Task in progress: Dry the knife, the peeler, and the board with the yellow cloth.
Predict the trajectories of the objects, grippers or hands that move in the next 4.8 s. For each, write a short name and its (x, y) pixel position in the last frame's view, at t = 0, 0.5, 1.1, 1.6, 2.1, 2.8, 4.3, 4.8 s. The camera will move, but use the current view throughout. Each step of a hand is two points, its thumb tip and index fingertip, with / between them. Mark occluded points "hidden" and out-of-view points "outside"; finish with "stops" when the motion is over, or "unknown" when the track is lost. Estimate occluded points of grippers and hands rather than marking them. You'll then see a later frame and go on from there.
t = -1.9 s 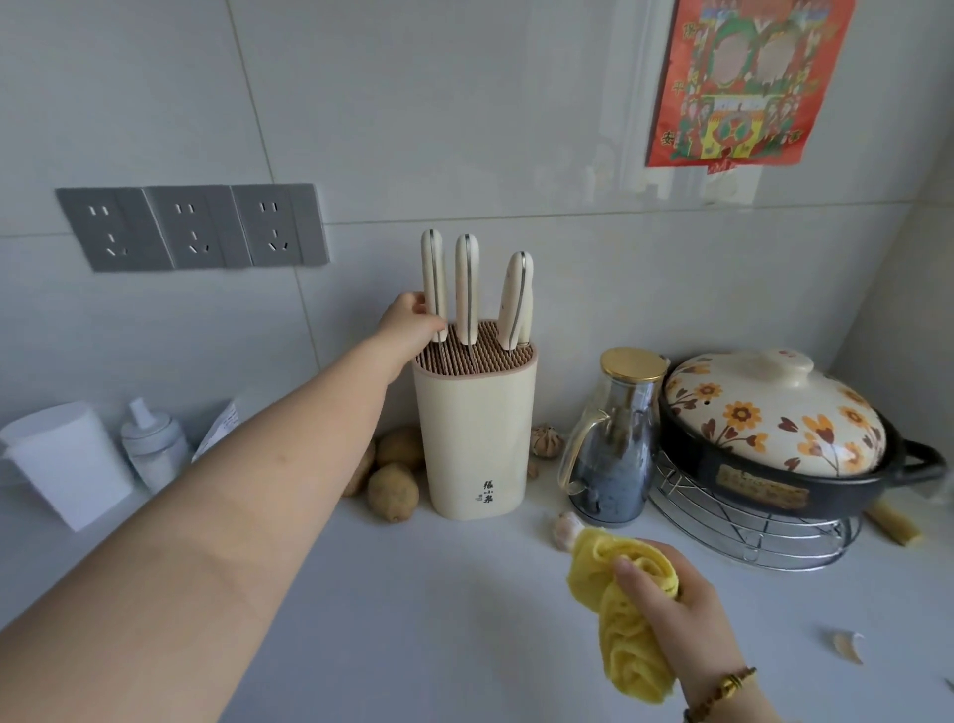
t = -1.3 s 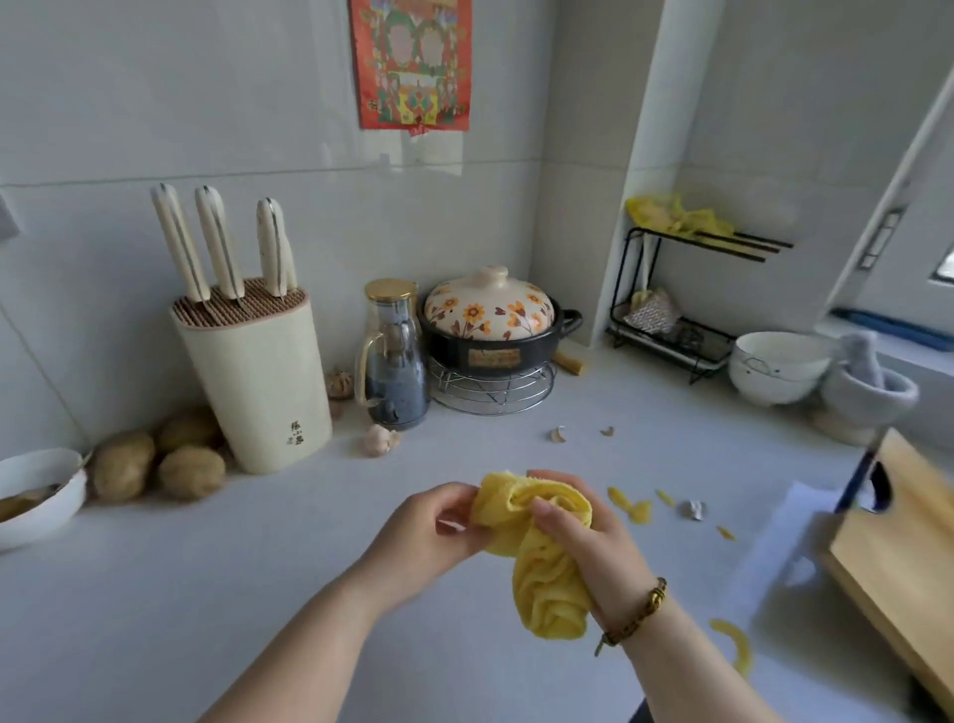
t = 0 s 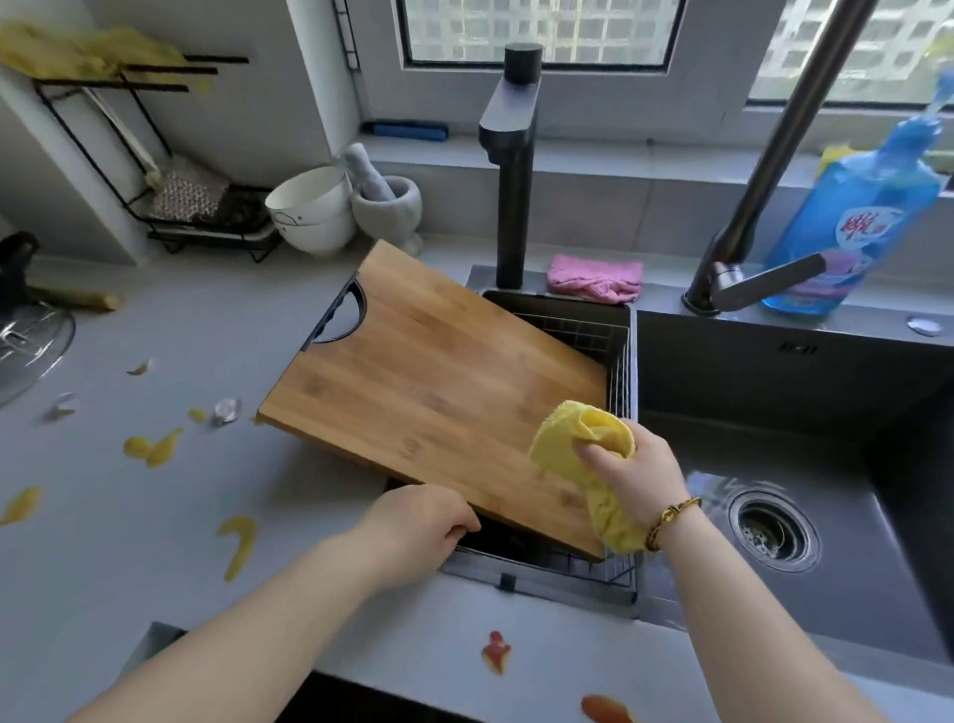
yellow cloth: (584, 462) (562, 420) (455, 259) (518, 261) (512, 239) (518, 230) (463, 430) (545, 393)
wooden cutting board: (440, 395) (452, 401) (495, 387) (553, 366) (552, 351) (543, 339) (418, 406) (469, 401)
light blue peeler: hidden hidden (348, 477) (348, 477) (538, 505) (546, 478) (263, 328) (587, 338)
left hand: (469, 496)/(489, 488) (312, 380)/(268, 348) (382, 323)/(369, 267) (441, 340)/(463, 310) (517, 471)/(551, 444) (520, 445)/(526, 444) (300, 356)/(331, 378) (523, 350)/(533, 402)
right hand: (573, 435)/(582, 439) (552, 390)/(558, 391) (420, 202)/(451, 209) (438, 253)/(508, 201) (455, 250)/(505, 200) (472, 252)/(514, 205) (441, 368)/(469, 366) (568, 418)/(544, 390)

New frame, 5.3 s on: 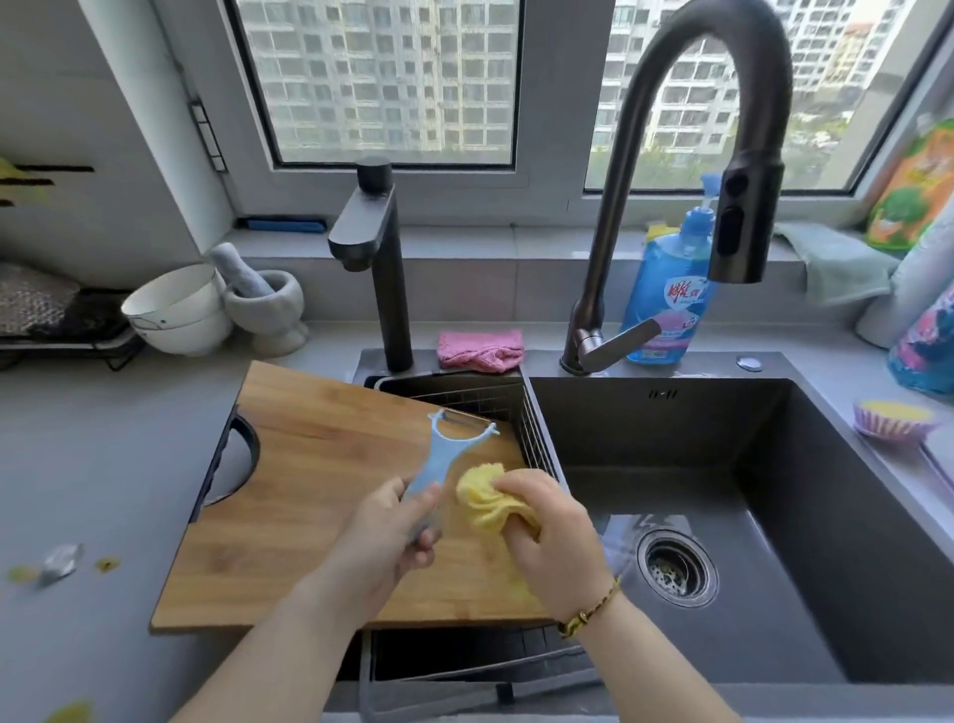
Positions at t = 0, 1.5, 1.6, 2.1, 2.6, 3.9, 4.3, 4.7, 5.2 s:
yellow cloth: (489, 501) (470, 457) (453, 442) (326, 472) (113, 475) (204, 404) (183, 392) (193, 395) (308, 447)
light blue peeler: (441, 459) (350, 456) (345, 458) (258, 475) (5, 413) (17, 247) outside outside outside
left hand: (439, 483)/(446, 488) (329, 473)/(357, 460) (323, 471)/(351, 452) (247, 491)/(295, 445) (34, 385)/(33, 381) outside/(9, 236) outside outside (208, 426)/(219, 418)
right hand: (501, 509)/(477, 483) (474, 430)/(467, 394) (449, 429)/(442, 387) (293, 466)/(293, 446) (37, 438)/(36, 436) (199, 395)/(182, 392) (189, 399)/(135, 363) (208, 409)/(135, 358) (298, 421)/(289, 394)

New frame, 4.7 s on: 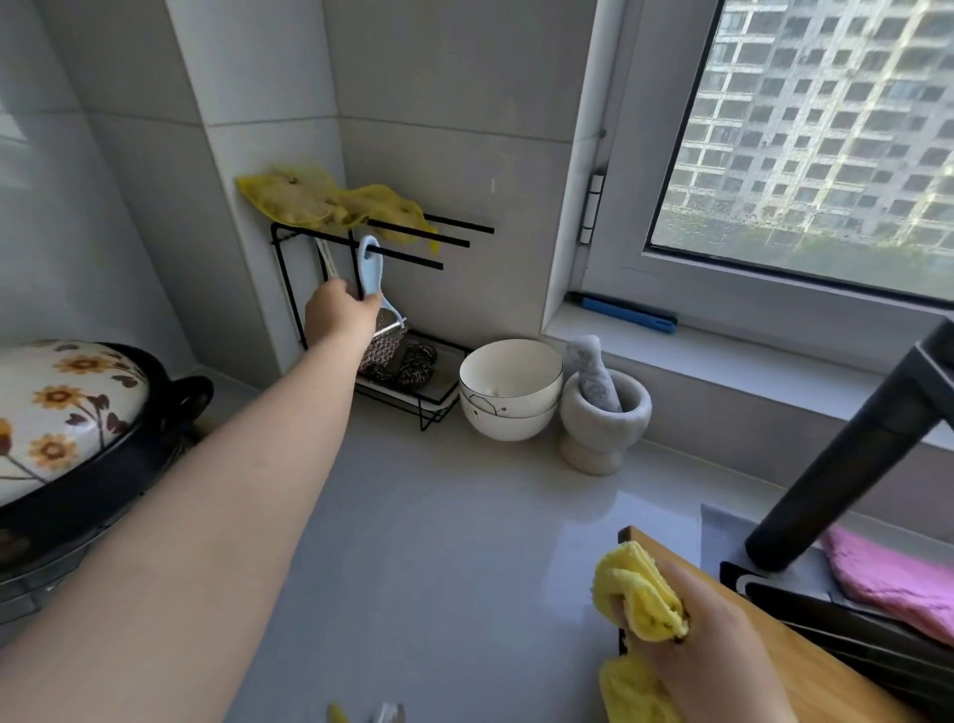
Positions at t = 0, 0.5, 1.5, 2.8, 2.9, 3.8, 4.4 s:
yellow cloth: (634, 614) outside outside outside hidden outside outside
wooden cutting board: (790, 668) (790, 668) outside outside outside outside outside
light blue peeler: (374, 286) (385, 316) stops
left hand: (373, 292)/(363, 301) (631, 662)/(614, 623) outside outside outside outside outside
right hand: (607, 607)/(596, 549) outside/(790, 686) outside outside outside outside outside

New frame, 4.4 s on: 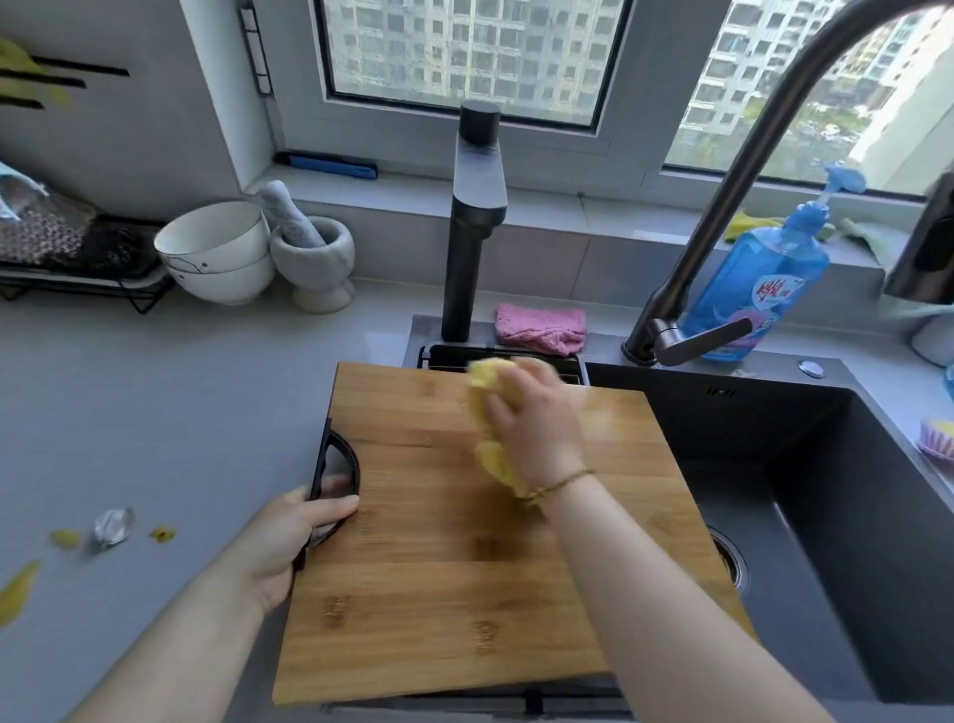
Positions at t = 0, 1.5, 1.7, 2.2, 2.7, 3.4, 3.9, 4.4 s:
yellow cloth: (492, 420) (650, 530) (443, 552) (714, 571) (720, 523) (768, 517) (748, 494) (731, 473)
wooden cutting board: (499, 529) (485, 517) (499, 522) (490, 526) (497, 509) (507, 441) (500, 490) (493, 534)
left hand: (363, 500)/(380, 480) (344, 481)/(356, 485) (347, 484)/(361, 488) (338, 485)/(357, 493) (305, 439)/(348, 449) (219, 380)/(261, 417) unknown
right hand: (488, 384)/(488, 361) (656, 502)/(651, 475) (446, 549)/(438, 507) (718, 516)/(703, 522) (711, 467)/(708, 485) (811, 429)/(746, 438) unknown

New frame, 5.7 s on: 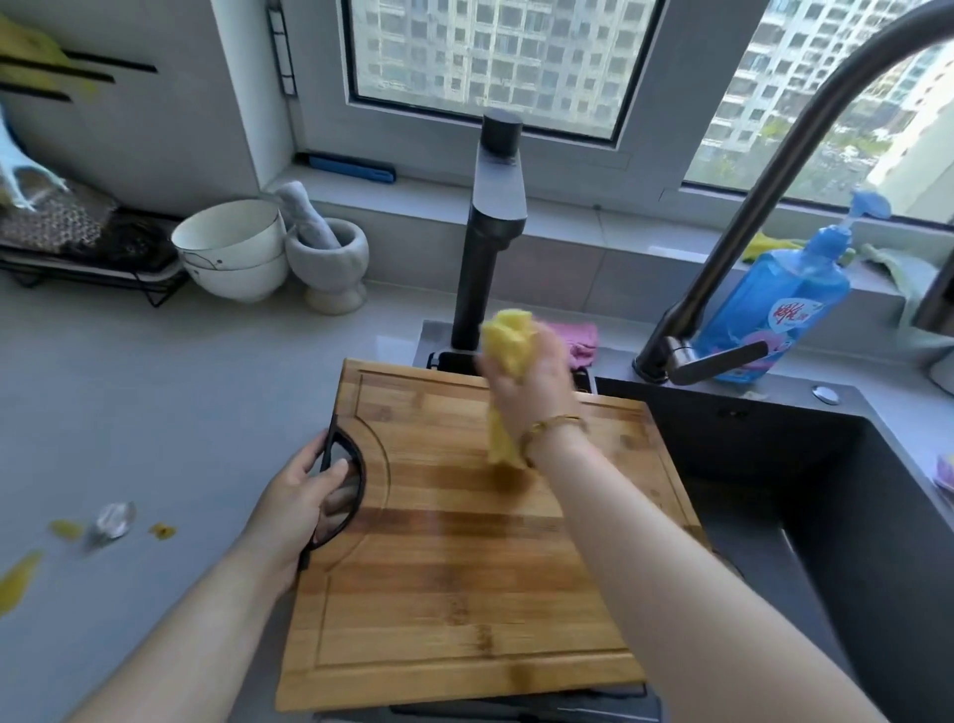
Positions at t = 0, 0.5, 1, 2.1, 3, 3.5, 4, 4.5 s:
yellow cloth: (508, 365) (548, 402) (454, 452) (694, 552) (692, 445) (624, 432) (662, 557) (652, 545)
wooden cutting board: (499, 529) (493, 518) (508, 529) (507, 575) (514, 558) (505, 527) (498, 548) (490, 461)
left hand: (352, 457)/(353, 417) (352, 462)/(356, 421) (354, 462)/(355, 423) (358, 483)/(365, 444) (342, 477)/(344, 446) (331, 471)/(326, 450) (323, 464)/(318, 448) (320, 442)/(303, 427)
right hand: (476, 351)/(514, 317) (551, 408)/(546, 378) (475, 468)/(464, 451) (704, 553)/(702, 517) (699, 445)/(704, 418) (626, 433)/(630, 404) (658, 548)/(659, 514) (653, 533)/(652, 498)

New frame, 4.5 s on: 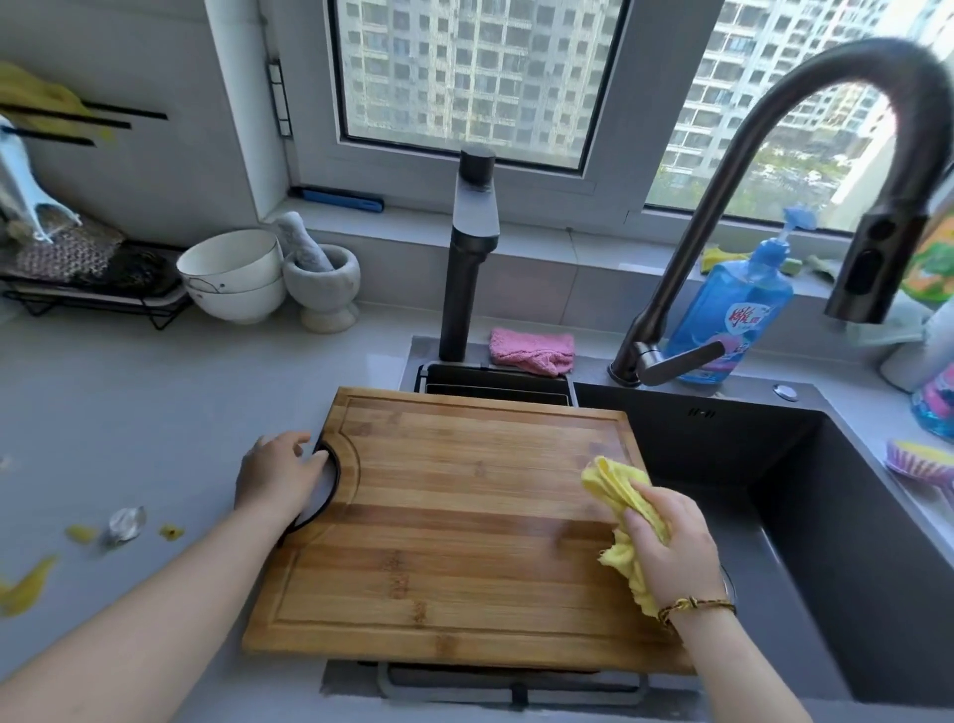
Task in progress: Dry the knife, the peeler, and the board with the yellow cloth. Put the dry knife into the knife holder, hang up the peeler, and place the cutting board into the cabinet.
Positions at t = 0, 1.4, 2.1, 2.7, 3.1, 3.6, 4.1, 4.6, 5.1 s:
yellow cloth: (623, 519) (454, 192) (484, 199) (471, 211) stops
wooden cutting board: (477, 519) (477, 519) (477, 519) (477, 519) (477, 519) (478, 519) (479, 524) (438, 583) outside
left hand: (320, 443)/(303, 432) (473, 106)/(477, 151) (448, 137)/(455, 167) (409, 211)/(420, 229) (329, 432)/(313, 421) (316, 461)/(304, 459) (290, 478)/(286, 459) (186, 596)/(189, 576) outside
right hand: (625, 509)/(624, 480) (469, 169)/(461, 187) (542, 132)/(528, 155) (521, 232)/(513, 239) (628, 383)/(620, 386) (645, 496)/(644, 505) (657, 488)/(654, 487) (614, 465)/(605, 458) (391, 533)/(394, 511)

